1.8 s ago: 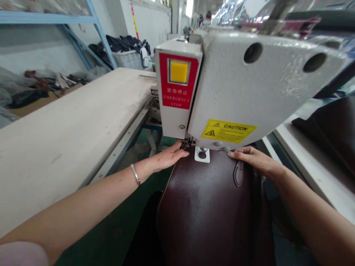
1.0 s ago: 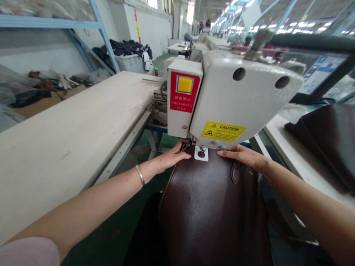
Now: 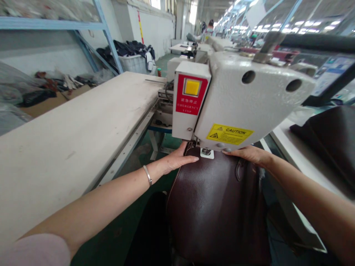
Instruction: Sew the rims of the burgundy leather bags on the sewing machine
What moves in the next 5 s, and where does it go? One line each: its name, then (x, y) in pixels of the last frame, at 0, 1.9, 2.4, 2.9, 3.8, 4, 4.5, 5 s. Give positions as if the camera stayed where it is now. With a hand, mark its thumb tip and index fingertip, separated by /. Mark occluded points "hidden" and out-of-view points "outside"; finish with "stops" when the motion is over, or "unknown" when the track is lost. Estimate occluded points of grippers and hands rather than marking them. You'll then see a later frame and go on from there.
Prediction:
burgundy leather bag: (216, 207) hidden (214, 264) outside (173, 210) (174, 208) (174, 208) (171, 210)

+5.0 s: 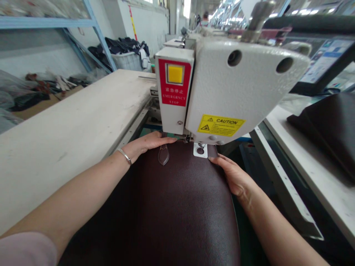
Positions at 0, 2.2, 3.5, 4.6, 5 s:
burgundy leather bag: (168, 207) (166, 205) outside (222, 218) (214, 205)
left hand: (176, 141)/(172, 145) (168, 140)/(160, 151) (229, 257)/(217, 246) (193, 150)/(190, 149) (188, 144)/(189, 142)

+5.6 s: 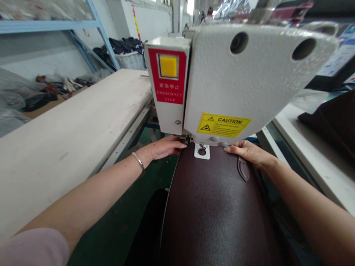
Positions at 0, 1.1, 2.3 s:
burgundy leather bag: (216, 207) (219, 213) (224, 215)
left hand: (187, 147)/(192, 143) (202, 164)/(196, 143) (208, 164)/(199, 143)
right hand: (225, 149)/(235, 155) (224, 152)/(227, 155) (224, 155)/(219, 154)

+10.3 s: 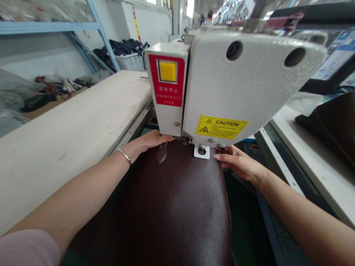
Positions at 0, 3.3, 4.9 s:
burgundy leather bag: (166, 207) (165, 209) outside
left hand: (175, 139)/(174, 141) (174, 140)/(166, 149) (211, 244)/(201, 225)
right hand: (215, 156)/(213, 144) (208, 154)/(210, 145) (192, 231)/(206, 228)

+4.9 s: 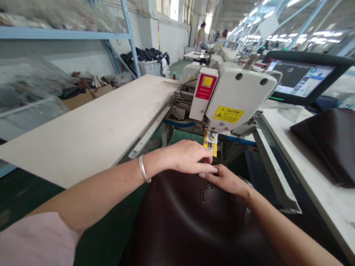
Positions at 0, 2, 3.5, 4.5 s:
burgundy leather bag: (194, 222) (218, 179) (218, 180) (218, 183)
right hand: (204, 178)/(211, 184) (227, 141)/(234, 147) (227, 143)/(232, 151) (222, 140)/(222, 145)

